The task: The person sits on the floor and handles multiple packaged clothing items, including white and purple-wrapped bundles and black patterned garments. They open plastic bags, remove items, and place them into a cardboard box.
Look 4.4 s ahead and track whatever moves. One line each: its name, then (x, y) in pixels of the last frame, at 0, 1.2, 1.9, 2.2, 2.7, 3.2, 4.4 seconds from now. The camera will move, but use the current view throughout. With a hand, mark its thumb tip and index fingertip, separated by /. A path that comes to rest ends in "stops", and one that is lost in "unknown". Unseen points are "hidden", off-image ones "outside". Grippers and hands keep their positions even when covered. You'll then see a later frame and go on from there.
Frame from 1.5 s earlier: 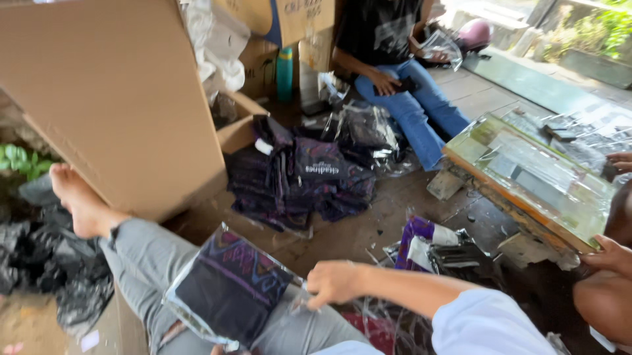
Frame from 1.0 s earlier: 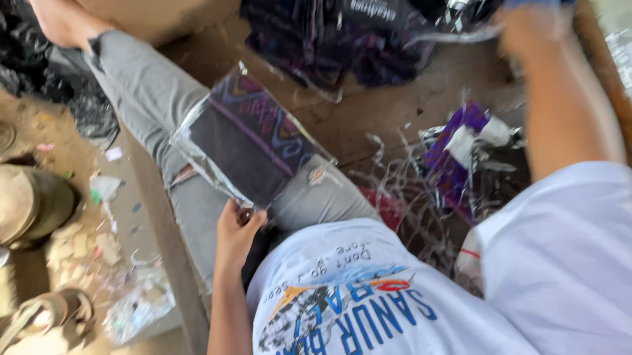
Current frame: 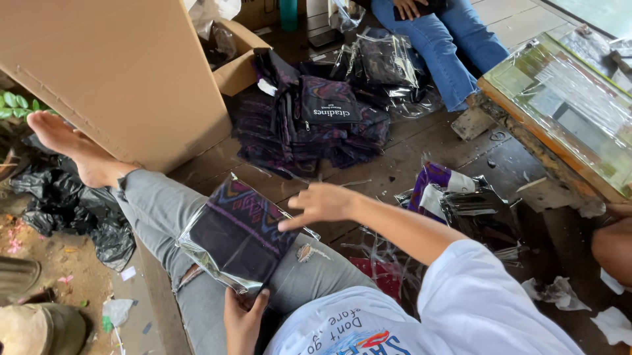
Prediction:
black patterned pouch in clear plastic bag: (242, 235) (243, 249) (246, 239) (244, 241) (246, 239) (246, 240) (253, 242)
left hand: (264, 291)/(250, 289) (232, 322)/(200, 301) (243, 310)/(242, 298) (243, 313)/(239, 303) (234, 299)/(234, 295) (242, 296)/(236, 303) (256, 288)/(244, 288)
right hand: (308, 199)/(281, 228) (300, 265)/(293, 268) (303, 264)/(297, 258) (309, 265)/(302, 258) (305, 250)/(303, 251) (302, 240)/(300, 246) (306, 237)/(306, 236)

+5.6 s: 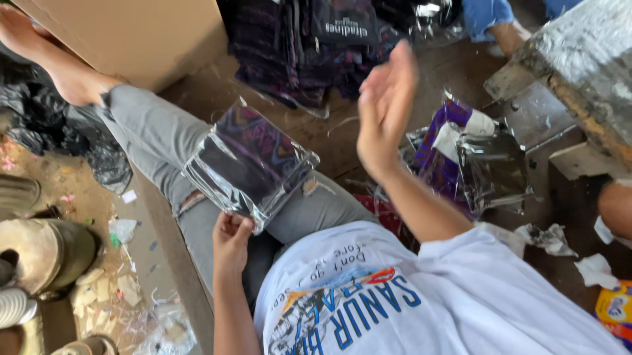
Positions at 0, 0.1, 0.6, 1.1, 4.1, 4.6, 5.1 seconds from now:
black patterned pouch in clear plastic bag: (250, 163) (245, 165) (249, 158) (244, 166) hidden (290, 174) (567, 114)
left hand: (247, 219)/(242, 216) (247, 219)/(233, 228) (253, 214)/(240, 213) (254, 210)/(246, 206) unknown
right hand: (370, 86)/(404, 48) (324, 137)/(324, 133) (271, 230)/(247, 203) (287, 176)/(290, 143) (323, 186)/(333, 158) (334, 196)/(309, 176) (510, 139)/(533, 108)

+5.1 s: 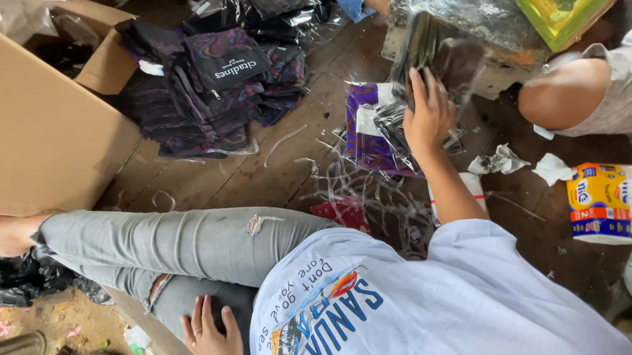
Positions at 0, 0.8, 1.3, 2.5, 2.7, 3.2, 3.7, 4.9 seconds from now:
black patterned pouch in clear plastic bag: (439, 64) (407, 100) (409, 94) (409, 91) (409, 91) (409, 86) (419, 83) (366, 9)
bundle of bagged purple and black pouches: (393, 128) (393, 128) (393, 128) (392, 111) (394, 106) (389, 101) (399, 88) (333, 21)
left hand: (223, 308)/(206, 299) (235, 304)/(210, 293) (235, 303)/(213, 291) (231, 301)/(213, 291) (231, 302)/(214, 292) (232, 304)/(214, 294) (236, 303)/(218, 292) (172, 278)/(157, 273)
right hand: (411, 104)/(410, 73) (383, 149)/(377, 111) (388, 165)/(381, 119) (380, 162)/(377, 113) (387, 144)/(377, 109) (382, 162)/(377, 108) (389, 117)/(384, 90) (397, 41)/(388, 27)

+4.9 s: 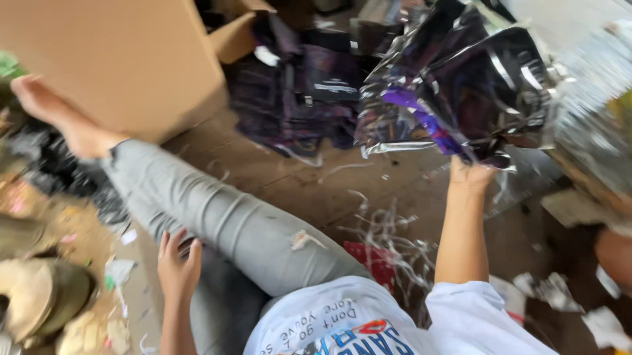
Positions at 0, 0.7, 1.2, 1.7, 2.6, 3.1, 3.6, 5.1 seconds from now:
bundle of bagged purple and black pouches: (464, 89) outside outside outside hidden hidden hidden hidden
pile of bagged black Citadines pouches: (406, 51) (406, 51) (406, 51) (406, 51) (406, 51) (405, 129) (409, 141) (398, 162)
large cardboard box: (118, 64) (118, 64) outside outside (147, 51) stops
left hand: (194, 241)/(183, 229) outside outside outside (161, 189)/(160, 172) unknown
right hand: (506, 129)/(501, 113) outside outside outside (317, 68)/(316, 45) (390, 129)/(428, 116) (411, 133)/(419, 137) (384, 132)/(406, 130)

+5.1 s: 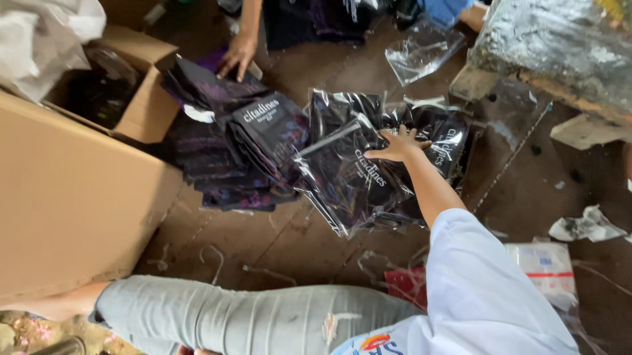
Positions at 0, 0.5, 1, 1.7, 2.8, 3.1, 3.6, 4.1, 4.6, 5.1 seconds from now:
pile of bagged black Citadines pouches: (385, 163) (390, 211) (390, 195) stops
pile of unwrapped black patterned pouches: (237, 143) (237, 143) (237, 143) (237, 143) (237, 143) (241, 137) (283, 46) (299, 52) stops
black patterned pouch in clear plastic bag: hidden hidden (346, 171) (347, 182) outside (206, 344) (214, 307) (216, 303) (239, 329) outside
black Citadines pouch in clear plastic bag: (348, 173) (341, 231) (327, 220) stops
right hand: (361, 155)/(381, 133) (367, 210)/(392, 189) (357, 209)/(368, 198) (348, 213)/(355, 177) (269, 339)/(229, 333) (236, 219)/(196, 210) (297, 91)/(303, 75) (279, 212)/(248, 195) (275, 296)/(264, 290) outside

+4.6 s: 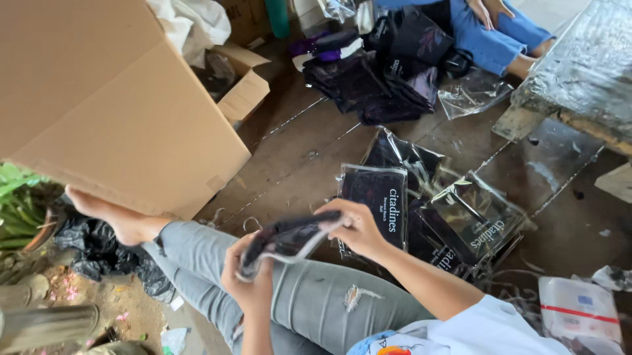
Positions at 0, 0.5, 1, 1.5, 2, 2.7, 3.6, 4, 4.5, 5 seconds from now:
black patterned pouch in clear plastic bag: (288, 240) (321, 336) (321, 313) (271, 282) (261, 282) (274, 283) (319, 277) (333, 279) (355, 281) (351, 278)
black Citadines pouch in clear plastic bag: (373, 202) (373, 202) (373, 202) (373, 202) (373, 202) (373, 202) (373, 202) (373, 202) (382, 188) (404, 204)
left hand: (270, 247)/(254, 240) (277, 352)/(266, 342) (276, 354)/(267, 337) (222, 321)/(218, 317) outside/(262, 350) outside/(236, 347) (321, 345)/(306, 312) (338, 348)/(320, 313) (366, 342)/(342, 295) (362, 344)/(357, 314)
right hand: (321, 226)/(317, 215) (378, 283)/(373, 274) (387, 289)/(383, 280) (331, 255)/(325, 255) (324, 257)/(311, 273) (348, 308)/(336, 302) (373, 287)/(353, 270) (389, 247)/(388, 229) (397, 216)/(398, 193) (379, 263)/(374, 237)

